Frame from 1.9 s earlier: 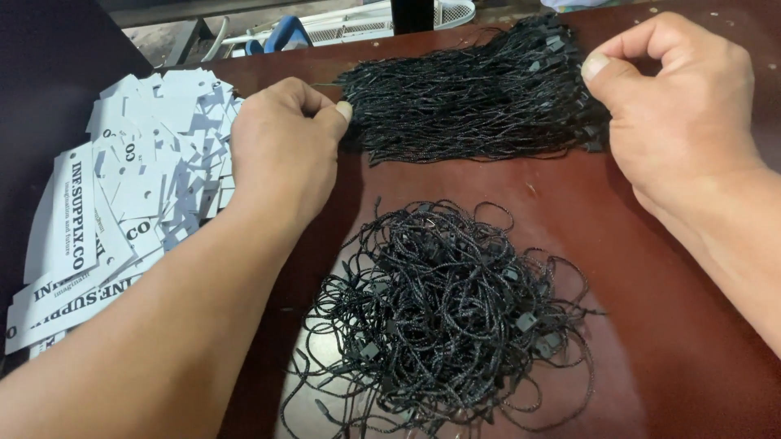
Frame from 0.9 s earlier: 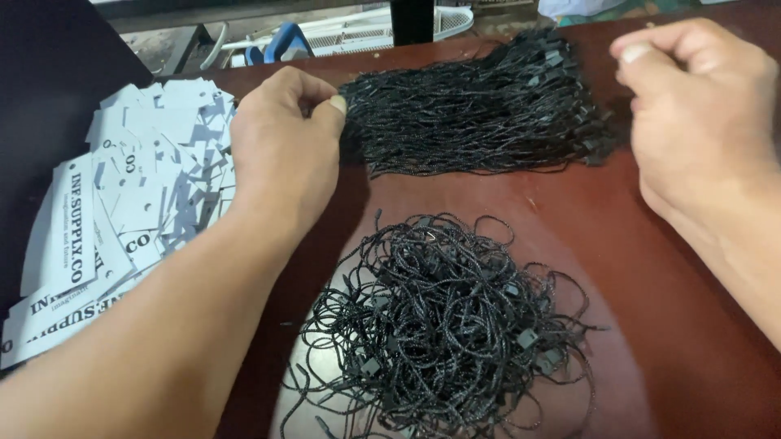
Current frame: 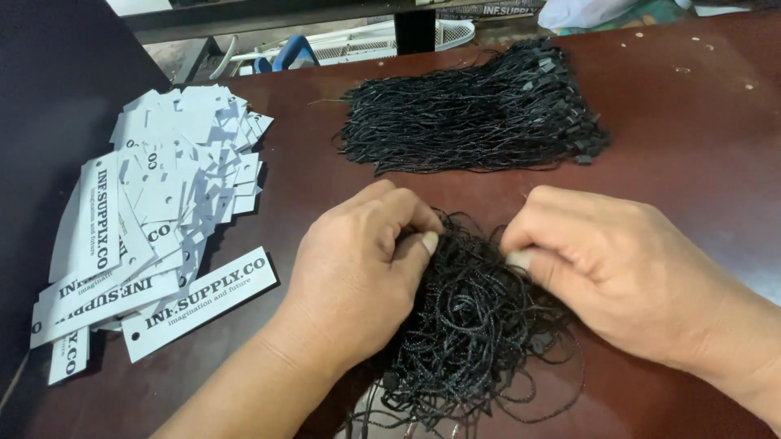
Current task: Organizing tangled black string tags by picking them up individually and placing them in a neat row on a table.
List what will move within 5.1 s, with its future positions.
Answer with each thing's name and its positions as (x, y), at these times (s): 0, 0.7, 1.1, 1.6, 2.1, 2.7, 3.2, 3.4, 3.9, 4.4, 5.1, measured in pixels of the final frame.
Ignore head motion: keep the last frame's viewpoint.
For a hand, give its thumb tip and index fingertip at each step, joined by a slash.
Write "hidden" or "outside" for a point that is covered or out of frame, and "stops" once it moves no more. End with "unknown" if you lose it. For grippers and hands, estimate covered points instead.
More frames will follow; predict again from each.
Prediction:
black string tag: (471, 244) (522, 198) (499, 200) (494, 186) (468, 186) (468, 166) (469, 164) (466, 169) hidden hidden hidden
black string tag: hidden hidden hidden hidden hidden hidden hidden hidden hidden (463, 242) (483, 224)
tangled bunch of black string tags: (464, 323) (473, 337) (455, 332) (442, 324) (442, 324) (442, 324) (442, 324) (442, 324) (446, 322) (448, 324) (463, 334)
left hand: (426, 237)/(429, 241) (514, 212)/(513, 243) (460, 230)/(437, 260) (393, 213)/(404, 232) (347, 197)/(350, 209) (362, 169)/(348, 186) (359, 166)/(351, 175) (333, 155)/(336, 147) (419, 219)/(406, 222) (448, 229)/(439, 227) (481, 231)/(457, 234)
right hand: (512, 251)/(521, 265) (535, 154)/(542, 162) (602, 156)/(589, 147) (610, 156)/(609, 144) (592, 172)/(588, 177) (587, 155)/(582, 158) (581, 147)/(592, 148) (533, 177)/(524, 168) (476, 251)/(459, 233) (470, 255)/(486, 263) (498, 216)/(504, 223)

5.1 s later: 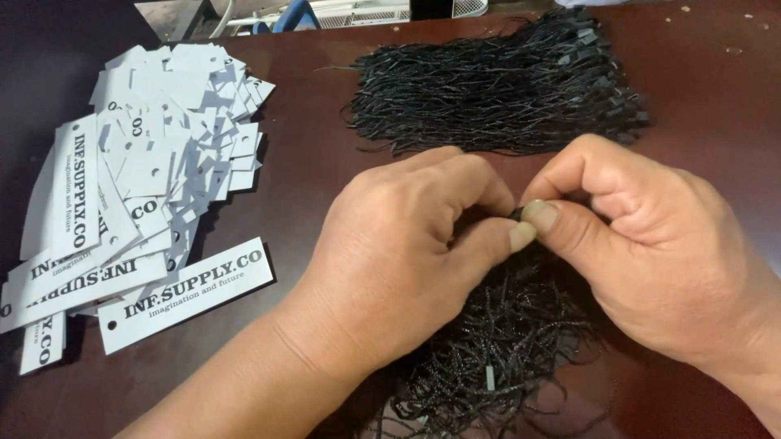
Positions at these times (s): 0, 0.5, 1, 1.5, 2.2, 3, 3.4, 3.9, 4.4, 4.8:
black string tag: (519, 217) (517, 196) (528, 220) (520, 224) (533, 217) (567, 213) (563, 153) (551, 188) (598, 230) (620, 223)
tangled bunch of black string tags: (482, 335) (486, 323) (485, 336) (477, 335) (476, 351) (491, 354) (532, 340) (530, 368) (519, 369) (514, 375)
left hand: (521, 226)/(492, 228) (512, 206)/(477, 218) (522, 209)/(495, 239) (484, 252)/(472, 273) (525, 254)/(531, 269) (551, 240)/(527, 280) (544, 149)/(534, 200) (519, 231)/(505, 233) (524, 315)/(525, 335) (520, 341)/(524, 345)
right hand: (533, 208)/(537, 216) (544, 191)/(539, 149) (501, 216)/(522, 214) (558, 167)/(546, 170) (592, 132)/(596, 122) (656, 120)/(653, 116) (638, 138)/(623, 126) (676, 127)/(671, 126) (743, 100)/(741, 101) (762, 102)/(778, 87)

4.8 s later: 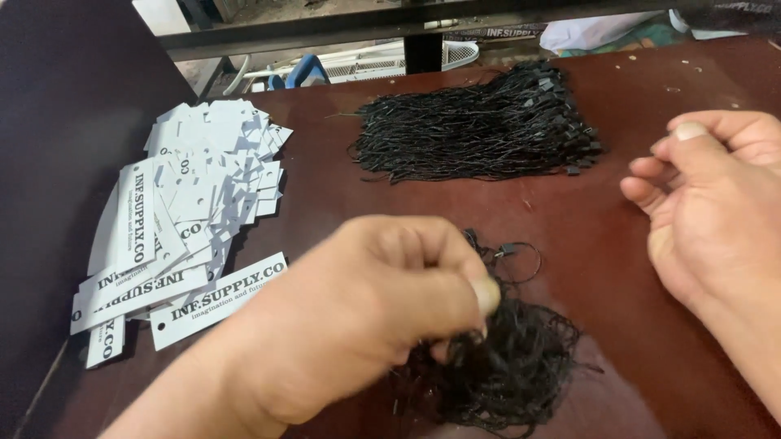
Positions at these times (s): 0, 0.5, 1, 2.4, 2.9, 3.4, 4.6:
black string tag: (567, 226) (534, 213) (518, 172) (481, 171) (483, 173) hidden hidden
black string tag: hidden hidden hidden hidden hidden (479, 243) (502, 202)
tangled bunch of black string tags: (494, 354) (470, 336) (470, 336) (470, 336) (470, 336) (474, 328) (504, 304)
left hand: (484, 307)/(486, 308) (552, 231)/(530, 157) (410, 203)/(412, 218) (378, 170)/(372, 180) (366, 163)/(367, 169) (442, 245)/(425, 249) (530, 228)/(520, 161)
right hand: (678, 131)/(686, 120) (539, 182)/(530, 171) (640, 140)/(644, 137) (585, 162)/(589, 165) (609, 153)/(600, 158) (510, 236)/(504, 241) (526, 197)/(516, 184)

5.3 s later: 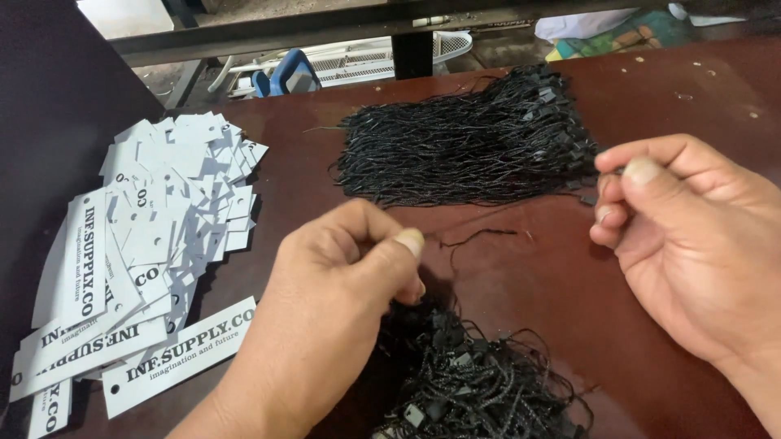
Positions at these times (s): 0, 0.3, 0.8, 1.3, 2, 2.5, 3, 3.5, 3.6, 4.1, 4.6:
black string tag: (488, 213) (507, 265) (525, 202) (486, 202) (432, 270) (480, 219) (458, 223) (461, 213) (459, 211) (474, 228) (475, 201)
left hand: (413, 238)/(413, 270) (509, 206)/(463, 160) (433, 217)/(459, 247) (355, 196)/(365, 214) (322, 206)/(341, 225) (335, 212)/(351, 229) (336, 216)/(351, 233) (344, 224)/(361, 228) (343, 221)/(362, 221) (356, 232)/(355, 246) (363, 197)/(350, 211)
right hand: (623, 169)/(609, 166) (558, 213)/(559, 183) (635, 163)/(629, 160) (611, 196)/(615, 190) (540, 296)/(521, 293) (626, 217)/(629, 199) (592, 223)/(561, 212) (594, 199)/(570, 189) (598, 196)/(571, 188) (597, 202)/(586, 206) (585, 183)/(602, 192)

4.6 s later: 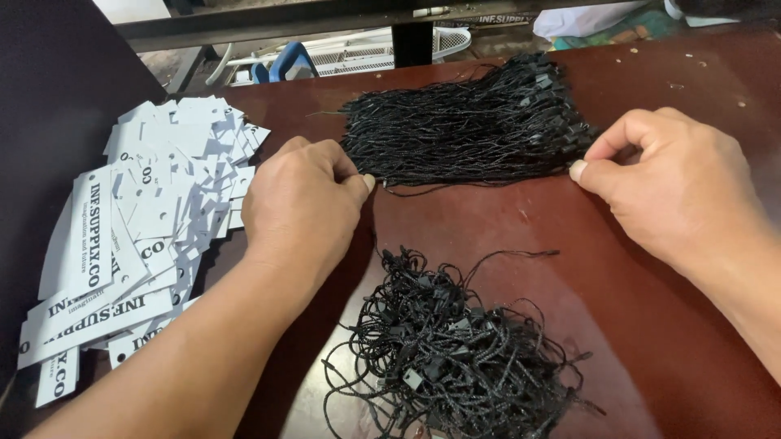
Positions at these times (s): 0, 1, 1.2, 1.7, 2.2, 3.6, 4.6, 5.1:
black string tag: hidden hidden hidden (416, 262) (439, 243) (476, 253) (517, 207) (495, 190)
tangled bunch of black string tags: (456, 354) (456, 354) (465, 362) (458, 360) (458, 352) (480, 366) (456, 360) (450, 359)
left hand: (365, 177)/(352, 191) (437, 245)/(449, 261) (450, 308)/(452, 297) (400, 261)/(395, 262) (429, 220)/(421, 234) (459, 239)/(499, 213) (434, 256)/(422, 280) (385, 215)/(383, 228)
right hand: (579, 165)/(594, 175) (614, 154)/(627, 130) (616, 154)/(624, 133) (614, 155)/(619, 137) (574, 163)/(569, 164) (473, 249)/(478, 246) (676, 137)/(678, 135) (630, 158)/(620, 159)

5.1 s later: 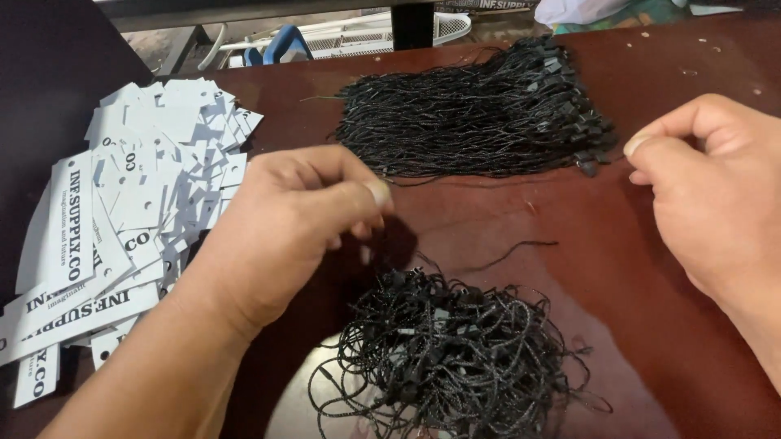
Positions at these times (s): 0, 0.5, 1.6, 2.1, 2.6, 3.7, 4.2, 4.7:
black string tag: (503, 180) (550, 228) (480, 184) (483, 173) (484, 172) (479, 174) hidden hidden
black string tag: hidden hidden hidden hidden hidden (465, 281) (464, 223) (481, 245)
tangled bunch of black string tags: (454, 360) (471, 362) (457, 369) (457, 369) (457, 369) (479, 369) (481, 364) (478, 358)
left hand: (386, 206)/(383, 219) (490, 276)/(473, 308) (354, 196)/(355, 210) (363, 182)/(356, 195) (340, 167)/(346, 153) (459, 265)/(448, 274) (479, 242)/(476, 205) (441, 198)/(416, 218)
right hand: (643, 147)/(633, 148) (635, 143)/(629, 145) (601, 158)/(617, 181) (607, 153)/(613, 170) (632, 142)/(619, 160) (627, 135)/(625, 149) (479, 253)/(473, 236) (508, 223)/(505, 218)

